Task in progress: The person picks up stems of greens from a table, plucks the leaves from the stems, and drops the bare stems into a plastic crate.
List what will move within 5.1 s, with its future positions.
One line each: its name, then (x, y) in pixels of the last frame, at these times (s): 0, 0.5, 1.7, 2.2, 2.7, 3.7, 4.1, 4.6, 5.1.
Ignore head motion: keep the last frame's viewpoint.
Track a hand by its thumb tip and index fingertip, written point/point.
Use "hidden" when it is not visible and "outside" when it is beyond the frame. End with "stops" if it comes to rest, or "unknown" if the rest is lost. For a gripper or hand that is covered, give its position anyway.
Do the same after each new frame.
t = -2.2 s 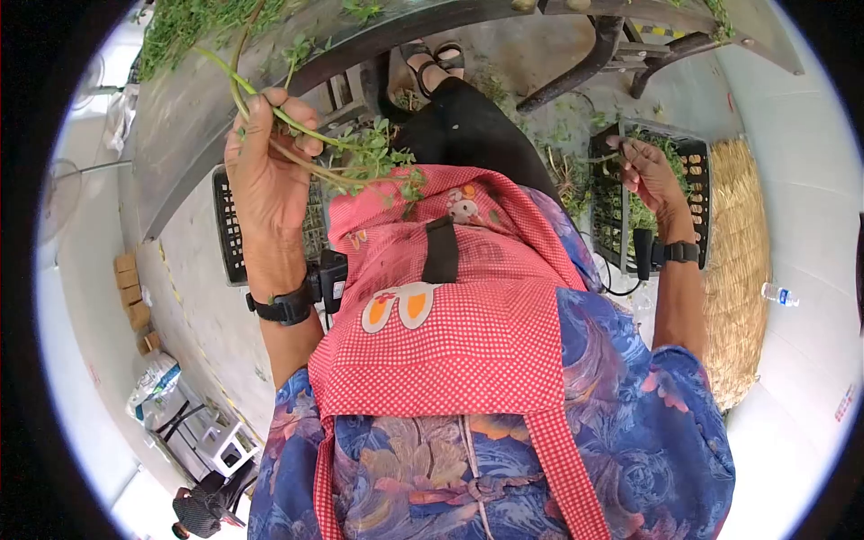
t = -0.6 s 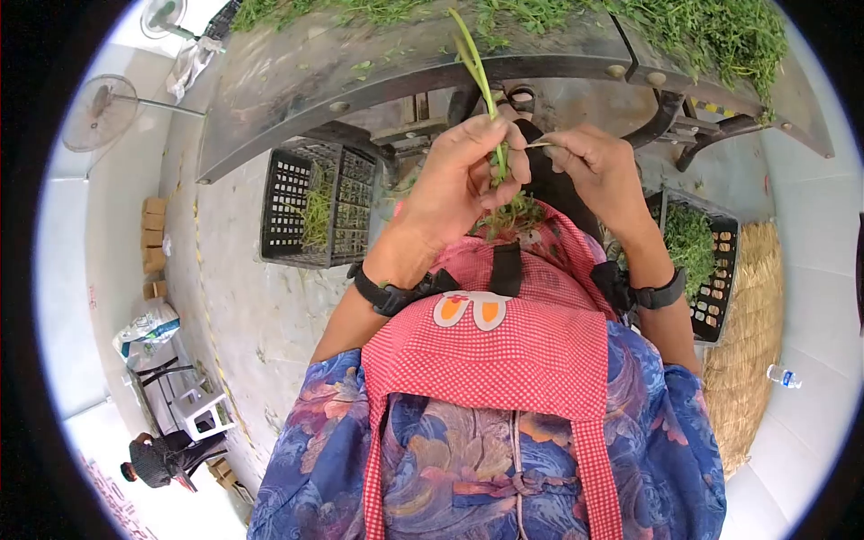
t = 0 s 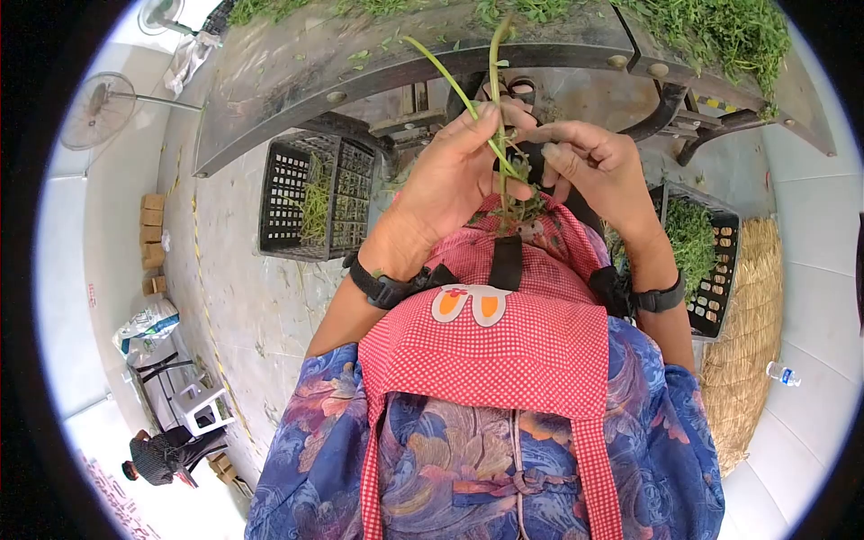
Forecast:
bunch of long green stems: (497, 135) (516, 138) (491, 144) (495, 145) (483, 136) (501, 125) (527, 134) (449, 136) (463, 137)
left hand: (487, 105)/(528, 120) (501, 116)/(534, 129) (471, 107)/(505, 124) (457, 93)/(499, 98) (436, 79)/(472, 78) (496, 105)/(522, 114) (538, 133)/(557, 148) (426, 66)/(442, 112) (443, 76)/(460, 120)
right hand: (546, 151)/(533, 139) (559, 128)/(546, 128) (558, 149)/(555, 150) (545, 162)/(528, 173) (613, 132)/(589, 140) (552, 178)/(540, 192) (566, 66)/(549, 72) (549, 156)/(529, 155) (541, 133)/(534, 135)

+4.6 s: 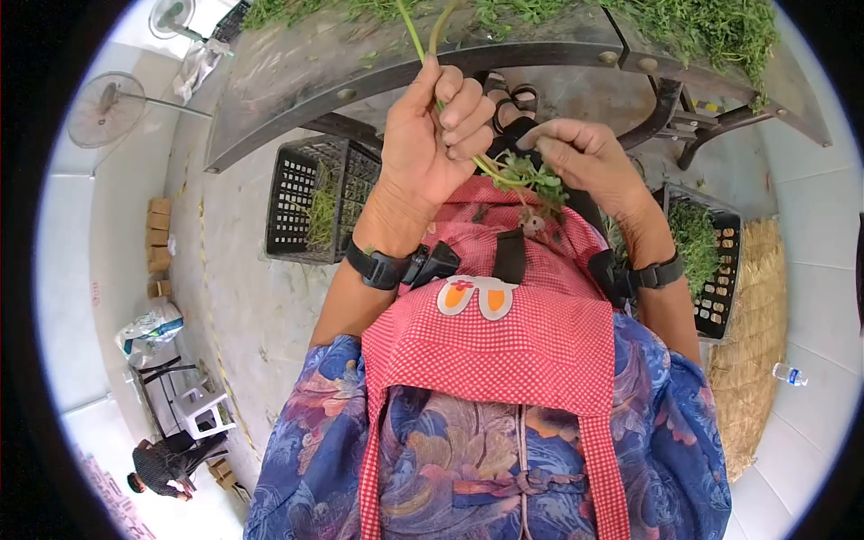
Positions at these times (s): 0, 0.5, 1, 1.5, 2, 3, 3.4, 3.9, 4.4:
bunch of long green stems: (451, 119) (463, 121) (457, 107) (459, 76) (481, 87) (479, 91) (490, 104) (456, 87) (474, 97)
left hand: (430, 58)/(444, 97) (446, 67)/(461, 104) (411, 41)/(428, 62) (467, 65)/(486, 76) (463, 74)/(493, 78) (459, 75)/(486, 84) (480, 91)/(504, 97) (455, 76)/(485, 86) (474, 80)/(504, 102)
right hand: (544, 141)/(527, 141) (537, 123)/(531, 126) (512, 165)/(508, 157) (574, 104)/(561, 111) (571, 108)/(553, 130) (572, 145)/(554, 146) (535, 131)/(523, 129) (573, 143)/(569, 152) (580, 136)/(567, 127)

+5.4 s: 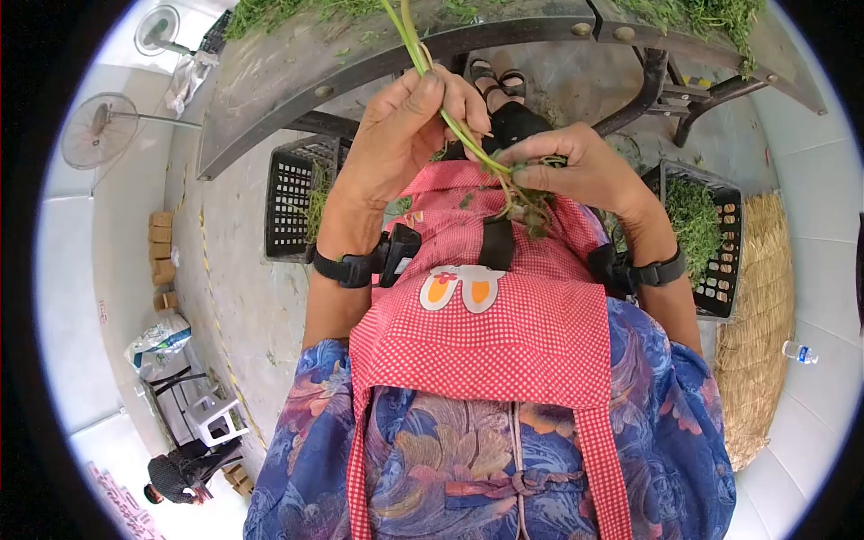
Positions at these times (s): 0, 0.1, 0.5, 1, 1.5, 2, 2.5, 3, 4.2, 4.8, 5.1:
bunch of long green stems: (445, 113) (445, 114) (451, 104) (413, 100) (385, 97) (392, 94) (403, 100) (410, 87) (434, 59) (521, 95) (500, 91)
left hand: (434, 76)/(453, 110) (434, 75)/(453, 109) (442, 62)/(465, 98) (386, 53)/(415, 85) (333, 54)/(372, 84) (345, 57)/(384, 90) (358, 45)/(386, 91) (371, 44)/(397, 85) (448, 64)/(476, 79) (514, 118)/(504, 115) (494, 114)/(490, 106)
right hand: (519, 177)/(503, 168) (521, 177)/(510, 171) (529, 158)/(527, 158) (572, 100)/(562, 109) (496, 169)/(493, 169) (481, 151)/(474, 157) (703, 144)/(697, 146) (520, 157)/(502, 132) (592, 115)/(587, 125) (547, 84)/(535, 90) (613, 78)/(596, 80)

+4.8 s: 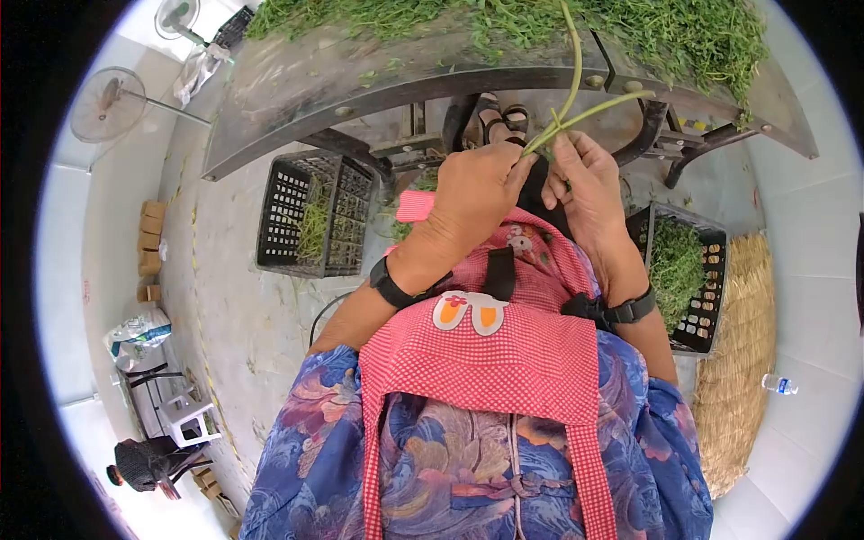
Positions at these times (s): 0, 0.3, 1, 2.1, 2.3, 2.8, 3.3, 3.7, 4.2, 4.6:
bunch of long green stems: (537, 142) (517, 135) (516, 127) (490, 108) (502, 116) (521, 136) (525, 135) (527, 136) (588, 173) (553, 151)
left hand: (528, 163)/(518, 159) (509, 157)/(505, 149) (520, 150)/(519, 156) (498, 114)/(515, 126) (509, 122)/(528, 133) (531, 149)/(534, 158) (537, 149)/(531, 162) (537, 149)/(530, 162) (573, 182)/(566, 187) (559, 166)/(555, 178)
right hand: (563, 135)/(550, 138) (621, 133)/(605, 133) (565, 145)/(551, 149) (585, 153)/(550, 149) (572, 154)/(540, 150) (561, 167)/(549, 165) (563, 182)/(570, 184) (567, 185)/(570, 190) (628, 187)/(631, 196) (688, 244)/(698, 237)

